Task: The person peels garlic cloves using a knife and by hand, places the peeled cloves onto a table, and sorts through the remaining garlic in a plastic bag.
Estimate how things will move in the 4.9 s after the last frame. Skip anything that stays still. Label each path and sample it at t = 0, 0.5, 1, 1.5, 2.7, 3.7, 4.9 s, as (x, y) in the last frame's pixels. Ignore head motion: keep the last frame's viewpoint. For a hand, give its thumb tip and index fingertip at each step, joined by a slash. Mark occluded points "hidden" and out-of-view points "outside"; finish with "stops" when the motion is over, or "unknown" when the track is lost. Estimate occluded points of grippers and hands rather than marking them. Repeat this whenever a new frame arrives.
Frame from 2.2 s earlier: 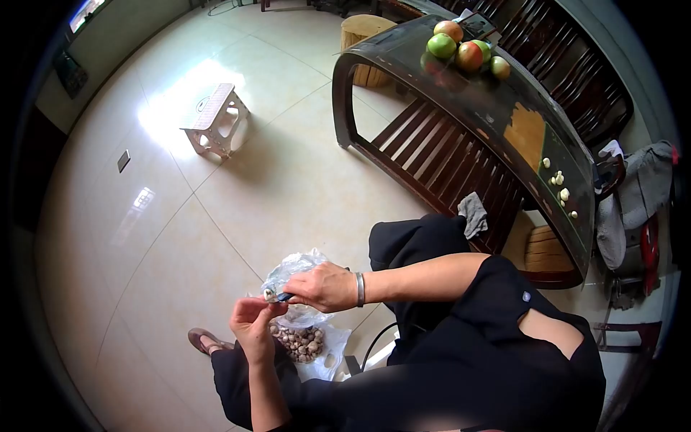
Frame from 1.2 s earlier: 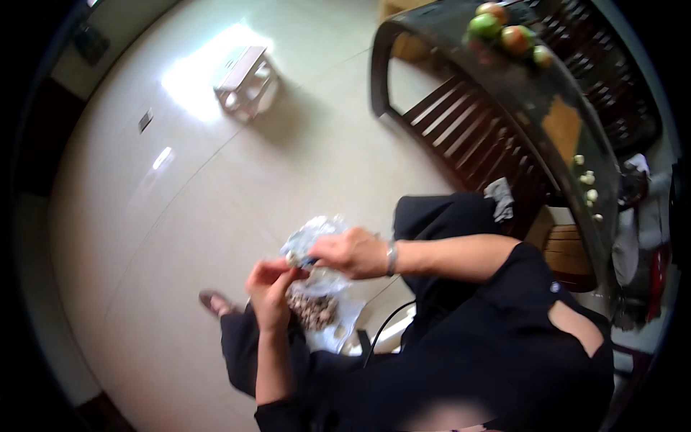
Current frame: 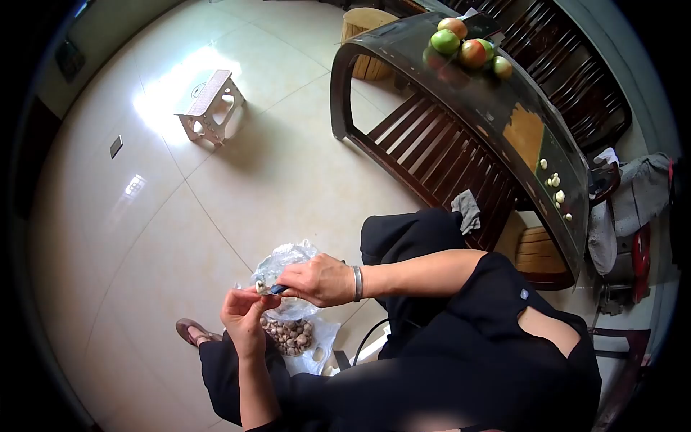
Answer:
right hand: (287, 296)/(284, 283) (287, 297)/(283, 284) (287, 298)/(282, 285) (288, 296)/(284, 284) (289, 293)/(287, 283) (293, 291)/(290, 281) (286, 281)/(283, 280)

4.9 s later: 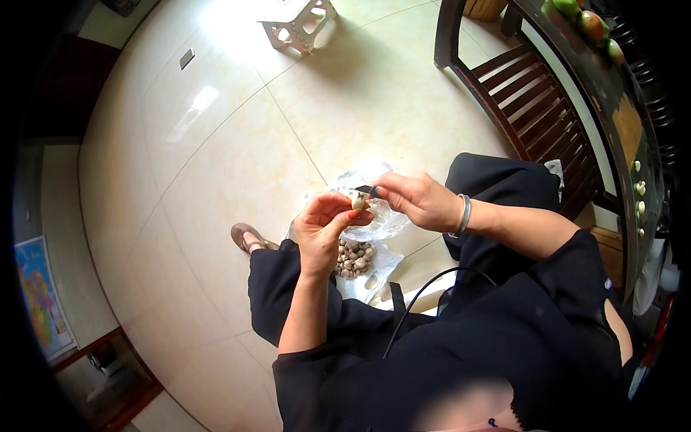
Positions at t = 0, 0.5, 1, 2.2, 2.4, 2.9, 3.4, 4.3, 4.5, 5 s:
small blue-handled knife: (371, 191) (369, 190) (370, 196) (371, 203) (372, 202) (373, 201) (372, 198) (366, 206) stops
right hand: (383, 196)/(378, 194) (381, 199)/(377, 191) (381, 204)/(373, 187) (382, 210)/(375, 197) (382, 209)/(375, 196) (383, 207)/(379, 195) (384, 205)/(379, 191) (385, 210)/(358, 195) (379, 207)/(355, 192) (379, 210)/(371, 201)

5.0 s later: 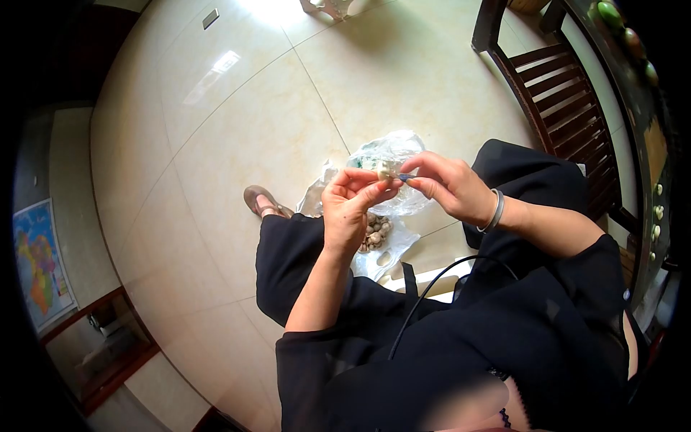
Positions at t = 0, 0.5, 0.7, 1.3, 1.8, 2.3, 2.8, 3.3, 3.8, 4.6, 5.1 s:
left hand: (379, 183)/(376, 177) (383, 187)/(378, 181) (373, 180)/(375, 170) (375, 174)/(382, 161) (377, 166)/(383, 161) (383, 172)/(376, 158) (378, 172)/(371, 156) (376, 168)/(390, 155) (390, 183)/(389, 166) (386, 184)/(389, 171) (383, 189)/(382, 165)
right hand: (417, 182)/(409, 171) (415, 186)/(393, 160) (414, 186)/(393, 161) (410, 188)/(393, 160) (415, 183)/(417, 170) (413, 186)/(418, 173) (413, 183)/(409, 156) (422, 177)/(401, 154) (412, 183)/(395, 161) (411, 180)/(393, 163) (410, 171)/(395, 168)

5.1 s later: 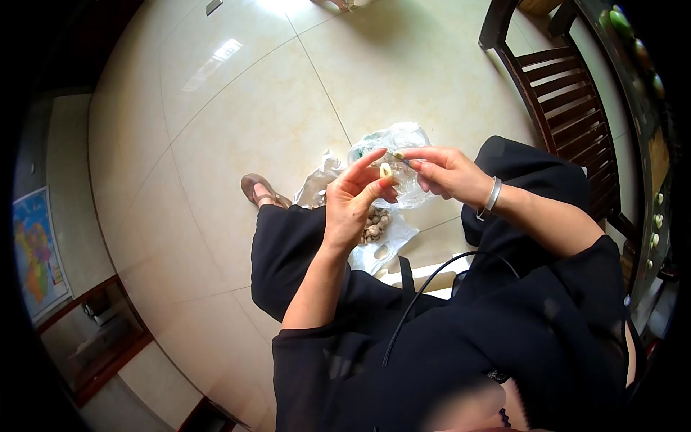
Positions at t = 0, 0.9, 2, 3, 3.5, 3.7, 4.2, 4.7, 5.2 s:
small blue-handled knife: (409, 163) (403, 177) (406, 186) (409, 182) (412, 183) (414, 178) (411, 176) stops
left hand: (388, 181)/(387, 156) (390, 187)/(391, 164) (388, 189)/(388, 171) (391, 187)/(388, 171) (391, 189)/(388, 172) (387, 188)/(385, 173) (388, 185)/(387, 170) stops
right hand: (417, 164)/(400, 160) (414, 184)/(412, 172) (417, 193)/(415, 181) (420, 192)/(419, 177) (421, 192)/(416, 174) (423, 188)/(411, 167) (426, 186)/(407, 164) (424, 182)/(404, 163) (419, 186)/(395, 166)

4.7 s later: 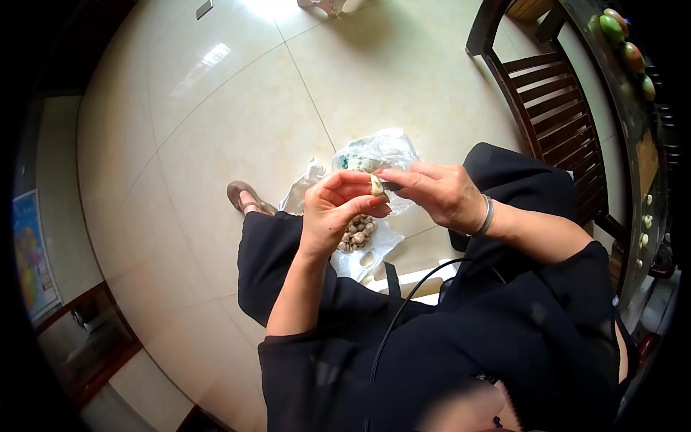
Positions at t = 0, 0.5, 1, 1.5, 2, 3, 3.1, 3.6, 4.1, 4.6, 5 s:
garlic clove: (377, 186) (375, 186) (375, 182) (371, 185) (369, 179) (371, 183) (371, 185) (362, 184) (364, 181) (369, 173) (372, 176)
small blue-handled knife: (392, 187) (392, 184) (394, 178) (394, 167) (388, 175) (391, 183) (390, 185) (387, 172) (394, 169) (401, 155) (403, 168)
left hand: (371, 195)/(371, 178) (371, 194)/(373, 176) (372, 196)/(375, 175) (368, 191)/(371, 173) (366, 186)/(365, 176) (365, 190)/(364, 185) (364, 194)/(363, 188) (363, 195)/(361, 168) (368, 191)/(364, 173) (376, 179)/(372, 162) (378, 181)/(374, 170)
right hand: (408, 190)/(387, 172) (403, 194)/(379, 175) (406, 181)/(381, 170) (404, 170)/(388, 169) (401, 182)/(395, 176) (400, 189)/(399, 177) (399, 190)/(399, 179) (394, 178)/(390, 178) (387, 186)/(396, 184) (390, 177)/(389, 173) (389, 182)/(392, 171)

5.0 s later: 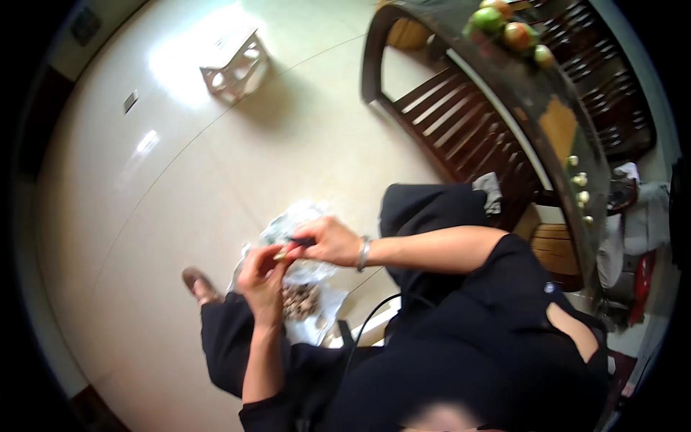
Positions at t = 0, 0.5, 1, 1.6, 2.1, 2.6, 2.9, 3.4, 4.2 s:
left hand: (286, 258)/(279, 249) (289, 260)/(279, 254) (291, 258)/(283, 253) (288, 262)/(280, 247) (287, 259)/(271, 236) (282, 263)/(261, 234) (282, 261)/(262, 235) (288, 260)/(264, 236) (294, 262)/(270, 237)

